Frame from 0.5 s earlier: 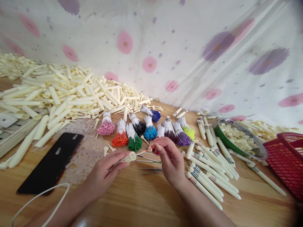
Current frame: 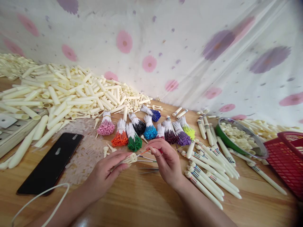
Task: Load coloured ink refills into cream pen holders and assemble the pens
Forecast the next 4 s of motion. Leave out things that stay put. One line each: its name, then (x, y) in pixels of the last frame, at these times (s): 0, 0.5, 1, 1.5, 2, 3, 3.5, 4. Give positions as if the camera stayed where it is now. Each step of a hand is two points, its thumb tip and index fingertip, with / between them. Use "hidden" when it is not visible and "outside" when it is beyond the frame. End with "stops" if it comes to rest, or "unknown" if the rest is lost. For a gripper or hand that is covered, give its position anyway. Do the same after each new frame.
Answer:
orange ink refill: (143, 153) (138, 159) (135, 158) hidden hidden hidden hidden hidden
blue metal tweezers: (151, 170) hidden hidden hidden hidden (144, 167) (142, 167) (145, 167)
left hand: (126, 164)/(133, 154) (126, 165)/(134, 155) (123, 162)/(131, 152) (124, 164)/(134, 154) (124, 166)/(135, 155) (122, 164)/(123, 161) (122, 163)/(124, 160) (125, 170)/(136, 159)
right hand: (151, 148)/(146, 151) (138, 158)/(135, 158) (137, 161)/(133, 158) (136, 165)/(132, 162) (144, 160)/(140, 161) (150, 167)/(147, 165) (147, 167)/(145, 168) (151, 166)/(149, 170)

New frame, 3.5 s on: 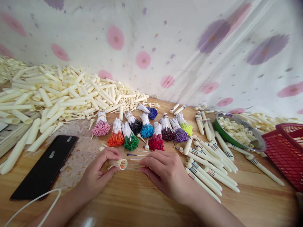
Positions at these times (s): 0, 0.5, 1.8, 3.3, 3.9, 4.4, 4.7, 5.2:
cream pen holder: (116, 163) (122, 168) (113, 161) (121, 164) stops
blue metal tweezers: (136, 167) (139, 167) (148, 169) stops
left hand: (117, 164)/(119, 161) (120, 170)/(131, 159) (119, 153)/(119, 149) (122, 167)/(131, 152) (124, 167)/(133, 153) stops
right hand: (141, 167)/(140, 168) (145, 166)/(144, 170) (134, 149)/(130, 142) (145, 148)/(138, 155) (144, 148)/(146, 137) (150, 147)/(151, 140) (150, 147)/(152, 141) (147, 146)/(149, 141)

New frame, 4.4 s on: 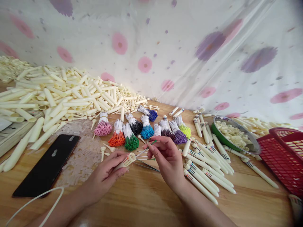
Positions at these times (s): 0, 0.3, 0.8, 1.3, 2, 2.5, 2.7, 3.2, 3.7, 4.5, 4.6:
cream pen holder: (123, 164) (123, 164) (123, 165) (124, 165) (123, 163) (122, 166) (124, 167) (127, 174) (126, 174) (126, 170) (125, 170)
green ink refill: (146, 148) (146, 148) (145, 148) (143, 149) (134, 158) hidden hidden hidden hidden hidden hidden
blue metal tweezers: (151, 166) (151, 166) (151, 166) (151, 166) (147, 165) (145, 164) (146, 161) (148, 167) stops
left hand: (125, 168)/(133, 154) (126, 167)/(134, 154) (127, 167)/(135, 155) (127, 168)/(135, 155) (123, 167)/(133, 153) (122, 169)/(129, 163) (124, 172)/(132, 161) (128, 177)/(139, 166) (128, 177)/(137, 165) (126, 175)/(133, 163) (125, 175)/(132, 165)
right hand: (151, 146)/(152, 140) (151, 146)/(153, 141) (148, 146)/(150, 141) (144, 149)/(146, 144) (137, 154)/(131, 157) (147, 170)/(149, 164) (152, 161)/(152, 161) (153, 167)/(152, 169) (152, 166)/(154, 170) (157, 172)/(152, 176) (157, 171)/(152, 175)

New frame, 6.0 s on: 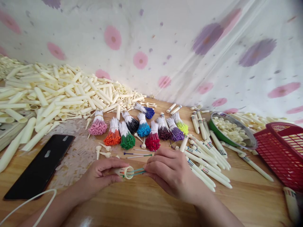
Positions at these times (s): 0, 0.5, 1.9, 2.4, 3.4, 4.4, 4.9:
cream pen holder: (121, 172) (113, 156) (120, 153) (118, 155) (120, 162) (122, 165) (124, 168)
black ink refill: hidden hidden (134, 130) (144, 143) hidden hidden hidden
blue metal tweezers: (139, 172) (144, 164) (150, 165) stops
left hand: (121, 178)/(126, 167) (118, 159)/(117, 149) (125, 154)/(125, 147) (119, 157)/(122, 149) (122, 164)/(131, 154) (124, 167)/(133, 158) (125, 170)/(134, 160)
right hand: (148, 169)/(147, 173) (148, 166)/(151, 164) (137, 135)/(134, 133) (161, 137)/(159, 142) (132, 158)/(130, 162) (135, 162)/(132, 164) (136, 167)/(134, 173)

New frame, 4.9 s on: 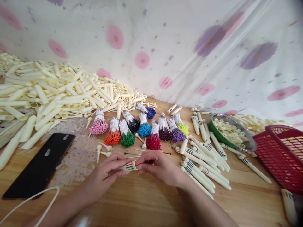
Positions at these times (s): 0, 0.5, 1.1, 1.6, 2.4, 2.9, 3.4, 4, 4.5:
cream pen holder: (125, 168) (122, 162) (121, 156) (120, 157) (121, 154) (123, 162) (124, 164) (126, 166) (126, 165)
light blue ink refill: hidden hidden hidden hidden hidden (151, 150) (151, 155) (146, 158) (144, 159)
bundle of light blue refills: (144, 127) (144, 127) (142, 124) (143, 127) (142, 135) stops
left hand: (126, 170)/(135, 160) (122, 164)/(130, 155) (122, 159)/(125, 150) (122, 161)/(125, 152) (123, 156)/(125, 148) (126, 166)/(132, 153) (125, 167)/(132, 156) (126, 170)/(134, 159) (126, 169)/(135, 157)
right hand: (137, 167)/(135, 173) (137, 164)/(133, 161) (139, 128)/(144, 124) (149, 128)/(147, 128) (146, 148)/(144, 151) (167, 143)/(169, 149) (164, 146)/(166, 151) (154, 149)/(156, 154) (149, 152)/(150, 157)

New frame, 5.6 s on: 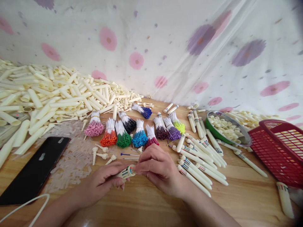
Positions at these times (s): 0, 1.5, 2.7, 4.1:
cream pen holder: (123, 174) (123, 170) (120, 164) (117, 157)
left hand: (124, 178)/(129, 184) (121, 173)/(132, 161) (120, 166)/(130, 155) (119, 161)/(123, 150)
right hand: (140, 169)/(131, 172) (133, 170)/(130, 171) (130, 166)/(129, 166) (146, 144)/(144, 140)

